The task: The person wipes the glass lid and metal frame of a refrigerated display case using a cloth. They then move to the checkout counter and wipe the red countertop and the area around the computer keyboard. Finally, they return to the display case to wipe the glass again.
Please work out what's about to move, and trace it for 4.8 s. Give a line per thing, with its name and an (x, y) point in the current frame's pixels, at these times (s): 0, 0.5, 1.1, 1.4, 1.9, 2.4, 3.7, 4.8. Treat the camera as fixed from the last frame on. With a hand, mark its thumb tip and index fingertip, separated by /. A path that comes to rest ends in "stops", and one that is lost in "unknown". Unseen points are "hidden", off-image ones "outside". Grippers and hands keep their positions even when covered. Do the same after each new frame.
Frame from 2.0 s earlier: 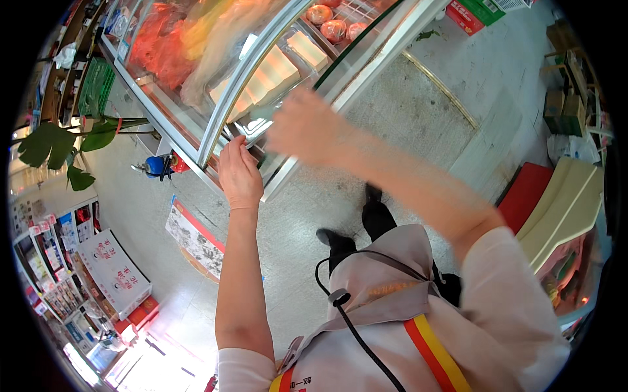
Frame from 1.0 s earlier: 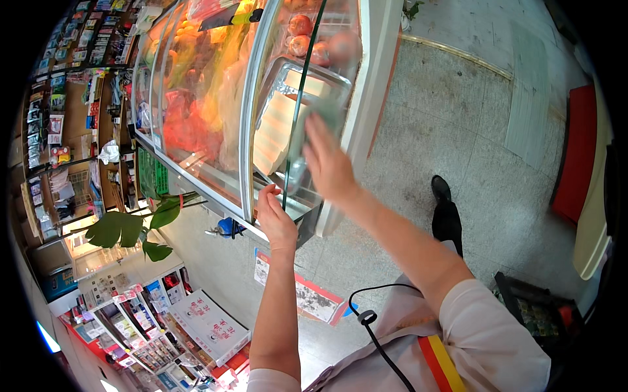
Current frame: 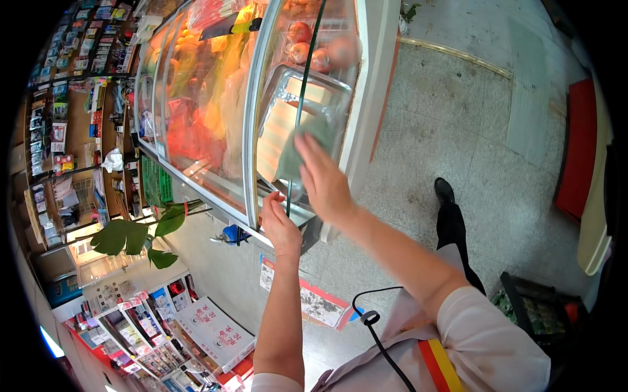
green cleaning cloth: (306, 145) (330, 84) (311, 178) (332, 30) (280, 12) (254, 145) (256, 174) (292, 24)
left hand: (272, 199)/(277, 191) (272, 198)/(278, 192) (279, 201)/(283, 194) (282, 203)/(283, 195) (290, 201)/(283, 193) (291, 201)/(284, 194) (308, 195)/(296, 190) (285, 216)/(286, 210)
right hand: (303, 160)/(299, 130) (314, 126)/(314, 93) (309, 193)/(311, 159) (335, 39)/(335, 20) (284, 33)/(283, 32) (274, 157)/(271, 157) (273, 181)/(265, 185) (299, 31)/(289, 30)

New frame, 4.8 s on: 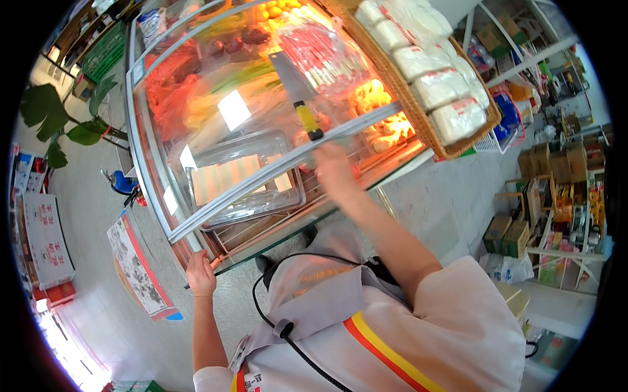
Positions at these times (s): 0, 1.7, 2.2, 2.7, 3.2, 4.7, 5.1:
green cleaning cloth: (329, 147) (292, 181) (189, 240) (192, 213) (185, 201) (198, 56) (165, 193)
left hand: (204, 257)/(206, 252) (263, 256)/(262, 249) (204, 295)/(198, 286) (201, 261)/(195, 251) (200, 255)/(195, 246) (205, 262)/(199, 252) (205, 263)/(197, 251)
right hand: (327, 157)/(322, 148) (305, 206)/(287, 194) (214, 247)/(199, 246) (209, 233)/(193, 225) (202, 223)/(187, 213) (202, 76)/(193, 66) (182, 204)/(171, 203)

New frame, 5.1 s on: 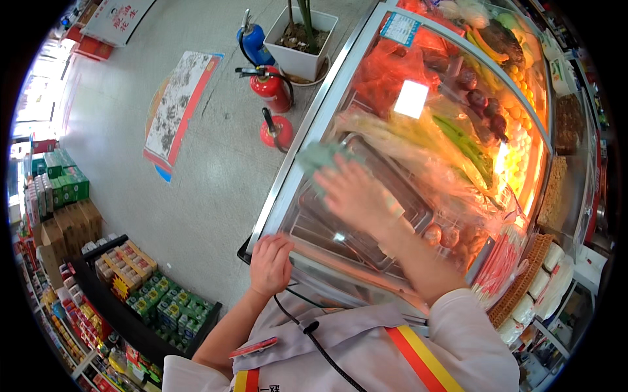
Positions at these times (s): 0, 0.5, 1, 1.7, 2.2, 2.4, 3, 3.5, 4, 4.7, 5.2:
green cleaning cloth: (324, 159) (295, 188) (304, 179) (369, 249) (349, 246) (441, 278) (438, 260) (422, 276) (324, 239) (345, 236) (375, 97)
right hand: (329, 194)/(320, 177) (300, 223)/(288, 207) (306, 216)/(302, 198) (354, 282)/(358, 261) (335, 281)/(336, 263) (415, 285)/(435, 272) (391, 263)/(419, 254) (380, 280)/(411, 272) (321, 268)/(323, 249) (338, 270)/(339, 251) (360, 128)/(362, 109)

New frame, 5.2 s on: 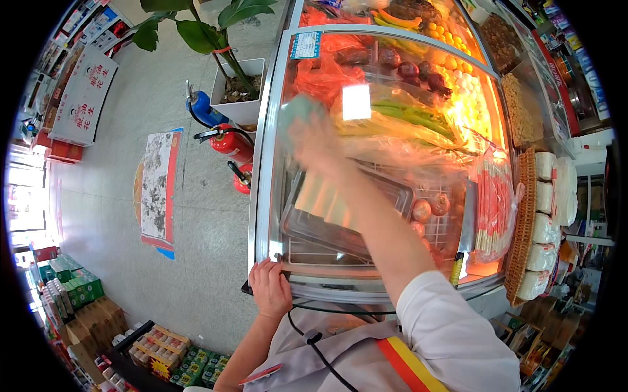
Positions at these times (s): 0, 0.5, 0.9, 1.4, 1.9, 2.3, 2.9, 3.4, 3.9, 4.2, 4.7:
green cleaning cloth: (300, 115) (405, 61) (334, 229) (288, 198) (347, 136) (429, 194) (414, 223) (352, 251) (346, 261) (496, 274) (495, 269)
left hand: (283, 277)/(281, 266) (284, 280)/(284, 268) (284, 277)/(282, 265) (281, 275)/(280, 265) (282, 274)/(282, 265) (286, 271)/(284, 262) (298, 282)/(298, 276) (309, 296)/(309, 292) (299, 272)/(303, 264) stops
right hand: (300, 146)/(295, 130) (384, 81)/(389, 66) (349, 261)/(335, 243) (296, 233)/(287, 212) (341, 170)/(340, 151) (420, 224)/(424, 198) (410, 254)/(409, 229) (358, 282)/(351, 264) (355, 284)/(349, 277) (488, 287)/(493, 275) (480, 280)/(482, 276)

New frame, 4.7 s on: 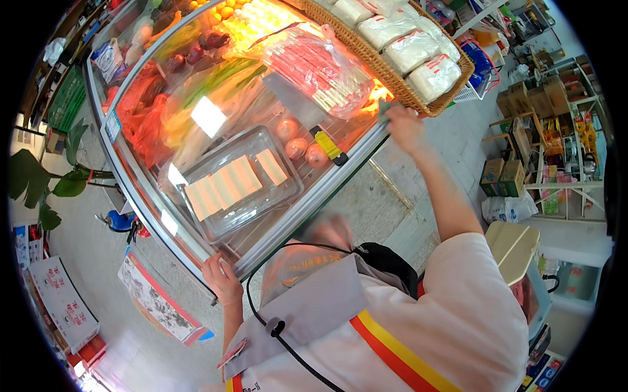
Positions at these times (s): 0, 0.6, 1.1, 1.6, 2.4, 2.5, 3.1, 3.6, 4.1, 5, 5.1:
green cleaning cloth: (389, 109) (340, 120) (207, 117) (237, 139) (163, 227) (167, 223) (166, 215) (206, 236) (221, 243) (137, 152) (152, 165)
left hand: (223, 264)/(219, 255) (227, 262)/(221, 256) (233, 266)/(224, 257) (240, 265)/(234, 261) (221, 344)/(213, 341) (227, 351)/(221, 346) (230, 372)/(227, 369) (200, 356)/(196, 352) (203, 353)/(201, 350) (200, 354)/(197, 350) (205, 354)/(203, 351)
right hand: (385, 131)/(384, 126) (350, 144)/(340, 131) (215, 141)/(202, 123) (253, 162)/(232, 147) (181, 240)/(169, 234) (186, 237)/(175, 230) (181, 226)/(172, 217) (215, 246)/(216, 237) (229, 255)/(227, 241) (151, 166)/(148, 158) (168, 178)/(163, 169)

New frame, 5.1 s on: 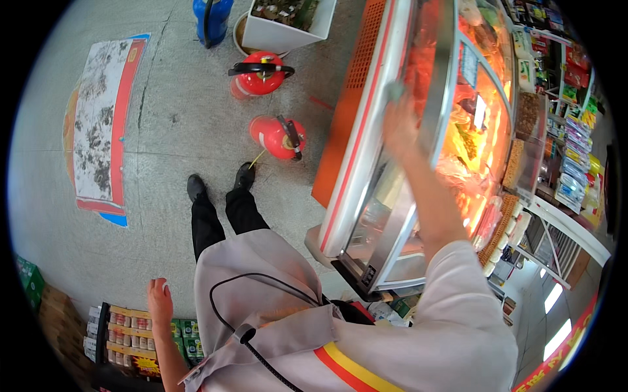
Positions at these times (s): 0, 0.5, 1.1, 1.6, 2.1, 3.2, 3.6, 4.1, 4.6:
green cleaning cloth: (395, 92) (412, 67) (430, 241) (456, 181) (408, 272) (501, 140) (493, 120) (498, 121) (475, 114)
left hand: (165, 291)/(164, 284) (159, 275)/(158, 267) (261, 125)/(276, 113) (426, 51)/(423, 29) (432, 48)/(419, 33) (428, 49)/(419, 33) (426, 47)/(415, 31) (432, 53)/(420, 37) (425, 46)/(412, 31)
right hand: (395, 129)/(397, 113) (401, 98)/(403, 88) (412, 250)/(427, 239) (440, 171)/(454, 167) (395, 267)/(409, 264) (494, 131)/(494, 129) (484, 119)/(487, 117) (494, 121)/(499, 120) (463, 120)/(467, 109)

